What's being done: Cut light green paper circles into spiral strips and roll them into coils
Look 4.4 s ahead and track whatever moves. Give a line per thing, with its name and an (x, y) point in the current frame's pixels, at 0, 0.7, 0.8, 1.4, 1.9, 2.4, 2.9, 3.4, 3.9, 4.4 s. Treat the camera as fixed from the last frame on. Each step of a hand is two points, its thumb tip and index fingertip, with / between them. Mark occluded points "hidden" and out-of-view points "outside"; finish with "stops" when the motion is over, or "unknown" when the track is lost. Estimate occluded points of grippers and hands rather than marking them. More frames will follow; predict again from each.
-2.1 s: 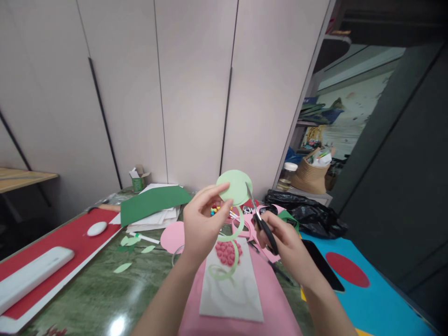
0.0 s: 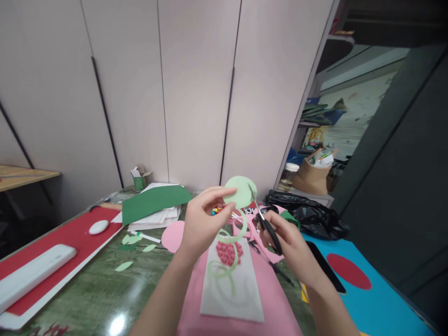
left hand: (232, 204)/(236, 193) (231, 200)/(230, 187) (231, 199)/(230, 187) (234, 204)/(237, 194) (229, 199)/(233, 194) (229, 198)/(229, 186) (232, 203)/(234, 191) (228, 199)/(234, 194) (230, 199)/(230, 185) (235, 204)/(237, 190)

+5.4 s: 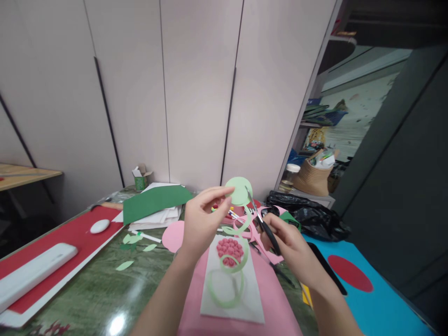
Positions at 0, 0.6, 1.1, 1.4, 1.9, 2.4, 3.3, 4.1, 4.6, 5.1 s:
light green paper circle: (239, 191) (242, 195) (242, 196) (243, 194) (241, 193) (244, 198) (239, 196) (240, 198) (242, 201) (240, 202)
black-handled scissors: (263, 222) (267, 224) (266, 224) (267, 224) (269, 225) (271, 226) (269, 227) (270, 227) stops
left hand: (231, 199)/(234, 191) (236, 205)/(238, 191) (235, 206)/(238, 194) (232, 203)/(238, 197) (234, 202)/(234, 188) (237, 207)/(240, 193) (228, 198)/(230, 192) (231, 198)/(231, 187) stops
right hand: (263, 226)/(267, 240) (263, 225)/(269, 240) (264, 226)/(268, 241) (265, 229)/(271, 243) (266, 230)/(272, 243) (265, 229)/(272, 242) (268, 231)/(273, 245) (265, 233)/(274, 245) (265, 231)/(272, 245) (271, 234)/(279, 248)

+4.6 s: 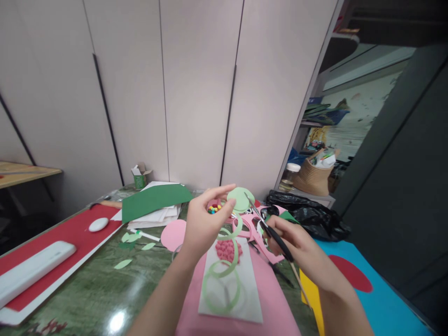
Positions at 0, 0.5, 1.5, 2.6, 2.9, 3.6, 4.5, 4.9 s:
left hand: (233, 200)/(234, 188) (232, 198)/(233, 186) (233, 202)/(236, 189) (232, 199)/(234, 187) (235, 203)/(237, 189) (236, 203)/(241, 190) (233, 204)/(236, 190) (236, 205)/(242, 196)
right hand: (264, 230)/(271, 244) (270, 234)/(278, 248) (266, 232)/(274, 244) (272, 232)/(283, 248) stops

